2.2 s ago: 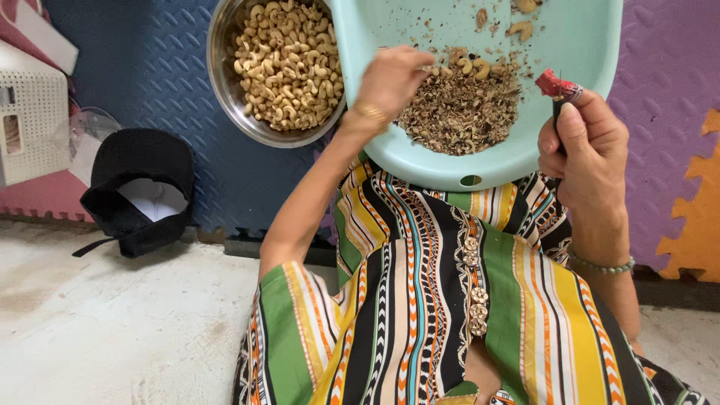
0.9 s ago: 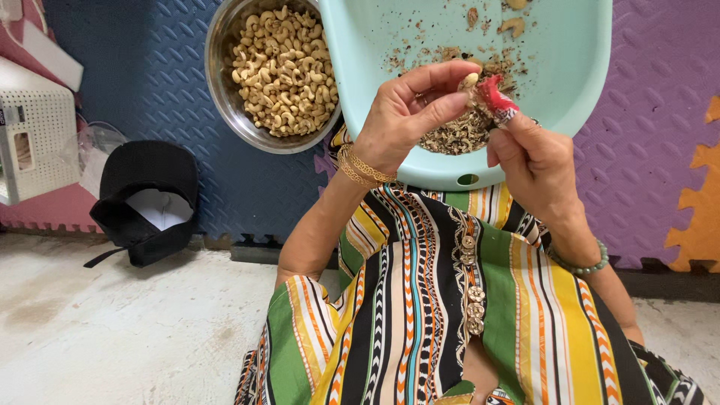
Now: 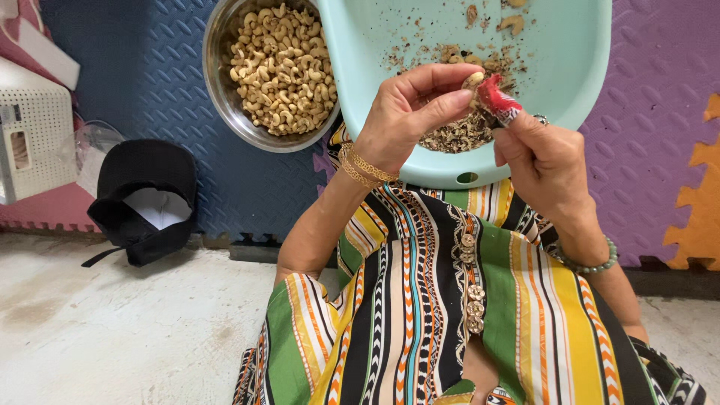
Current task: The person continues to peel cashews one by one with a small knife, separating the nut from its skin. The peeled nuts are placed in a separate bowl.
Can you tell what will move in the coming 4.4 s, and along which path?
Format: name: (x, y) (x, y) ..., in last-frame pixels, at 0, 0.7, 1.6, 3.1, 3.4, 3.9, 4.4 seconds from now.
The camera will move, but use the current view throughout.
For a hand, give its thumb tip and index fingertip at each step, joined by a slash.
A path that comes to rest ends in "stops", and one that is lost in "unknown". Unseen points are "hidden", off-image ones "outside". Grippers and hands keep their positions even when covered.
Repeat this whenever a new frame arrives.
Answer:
small dark-handled knife: (493, 119) (515, 116) (502, 124) (500, 123) (506, 121) (495, 124) (495, 122)
cashew nut: (474, 84) (473, 89) (483, 97) (479, 99) (478, 96) (481, 88) (481, 83)
right hand: (502, 130)/(491, 98) (521, 119)/(503, 82) (504, 132)/(497, 130) (520, 127)/(495, 116) (513, 126)/(502, 97) (500, 130)/(493, 96) (503, 127)/(493, 100)

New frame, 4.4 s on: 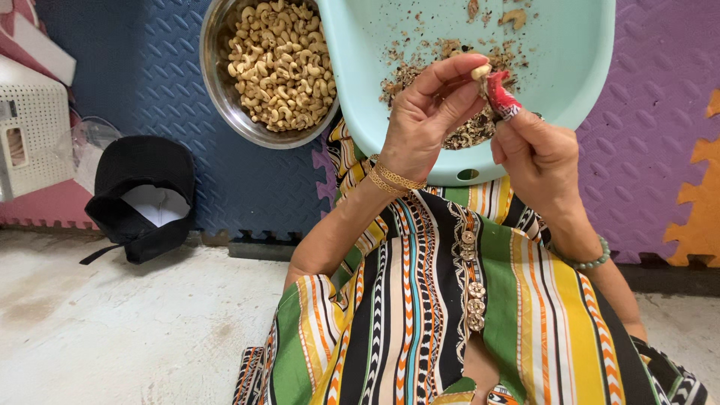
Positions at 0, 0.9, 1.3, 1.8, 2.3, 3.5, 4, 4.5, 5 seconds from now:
left hand: (475, 92)/(481, 63) (472, 100)/(482, 70) (471, 94)/(480, 67) (471, 93)/(483, 64) (469, 98)/(476, 68) (461, 93)/(473, 67) (476, 95)/(481, 69) (476, 90)/(476, 63) (479, 97)/(485, 66)
right hand: (504, 123)/(494, 96) (510, 116)/(499, 89) (506, 117)/(489, 102) (509, 119)/(498, 86) (501, 121)/(490, 92) (508, 120)/(502, 78) (504, 122)/(500, 85) (503, 120)/(495, 91) (512, 115)/(505, 77)

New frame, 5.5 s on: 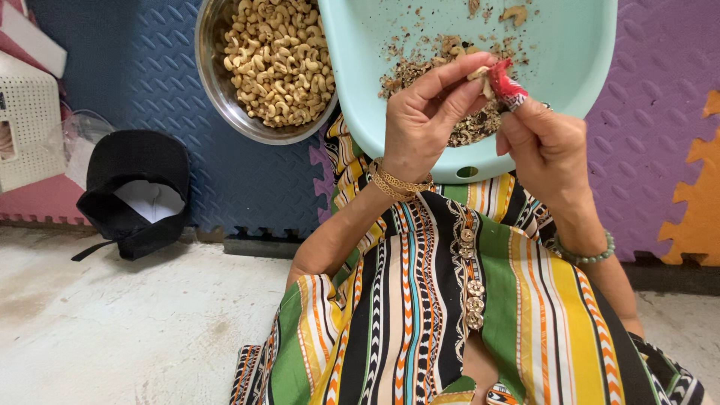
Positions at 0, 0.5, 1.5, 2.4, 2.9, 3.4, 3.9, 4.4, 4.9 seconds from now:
small dark-handled knife: (502, 109) (501, 109) (522, 107) (505, 105) (506, 105) (520, 108) (508, 117) (504, 112) (512, 117)
cashew nut: (483, 79) (482, 77) (490, 89) (486, 94) (485, 97) (483, 92) (486, 101) (486, 101) (486, 84)
left hand: (477, 88)/(484, 59) (477, 88)/(483, 59) (483, 92)/(494, 62) (484, 110)/(496, 61) (482, 112)/(495, 65) (479, 115)/(491, 68) (482, 121)/(491, 74) (479, 116)/(495, 78) (478, 104)/(489, 67)
right hand: (507, 114)/(499, 80) (508, 114)/(496, 110) (526, 105)/(507, 81) (511, 107)/(499, 94) (510, 109)/(503, 94) (529, 109)/(518, 78) (512, 124)/(500, 95) (516, 116)/(500, 103) (513, 119)/(510, 78)

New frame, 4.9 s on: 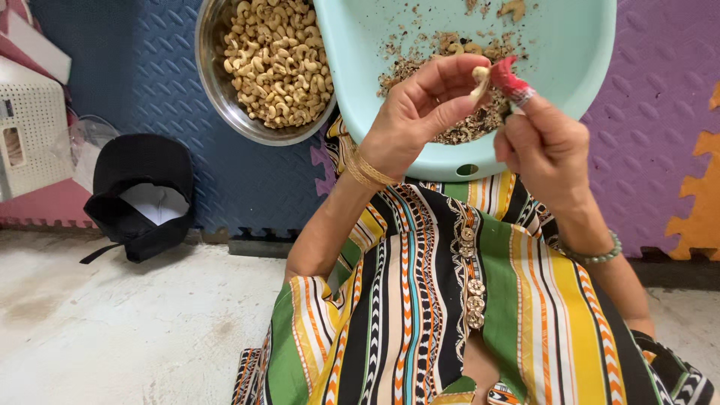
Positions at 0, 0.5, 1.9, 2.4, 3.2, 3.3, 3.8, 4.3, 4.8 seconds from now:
small dark-handled knife: (509, 114) (500, 108) (505, 103) (500, 99) (519, 95) (509, 102) (506, 105) (514, 101) (511, 99)
right hand: (510, 116)/(506, 74) (500, 112)/(496, 72) (506, 109)/(496, 76) (508, 101)/(494, 89) (524, 98)/(514, 69) (516, 106)/(505, 100) (513, 108)/(500, 89) (519, 100)/(504, 64) (517, 105)/(508, 75)

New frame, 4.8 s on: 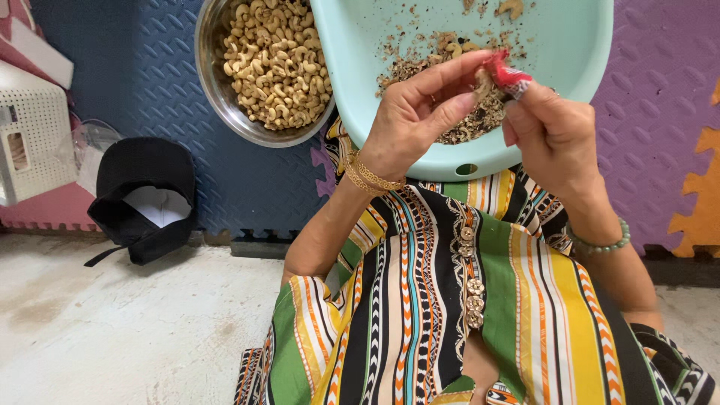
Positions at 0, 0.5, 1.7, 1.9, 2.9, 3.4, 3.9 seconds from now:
small dark-handled knife: (509, 98) (523, 100) (520, 104) (500, 110) (493, 102) (499, 96) (496, 94)
cashew nut: (483, 83) (483, 83) (466, 84) (469, 84) (470, 73) stops
left hand: (474, 100)/(486, 55) (471, 100)/(476, 62) (459, 96)/(476, 64) (463, 95)/(477, 64) (469, 89)/(476, 58) stops
right hand: (515, 103)/(505, 74) (530, 101)/(515, 57) (526, 110)/(519, 71) (506, 114)/(497, 71) (499, 107)/(488, 85) (507, 101)/(496, 68) (504, 97)/(493, 77)

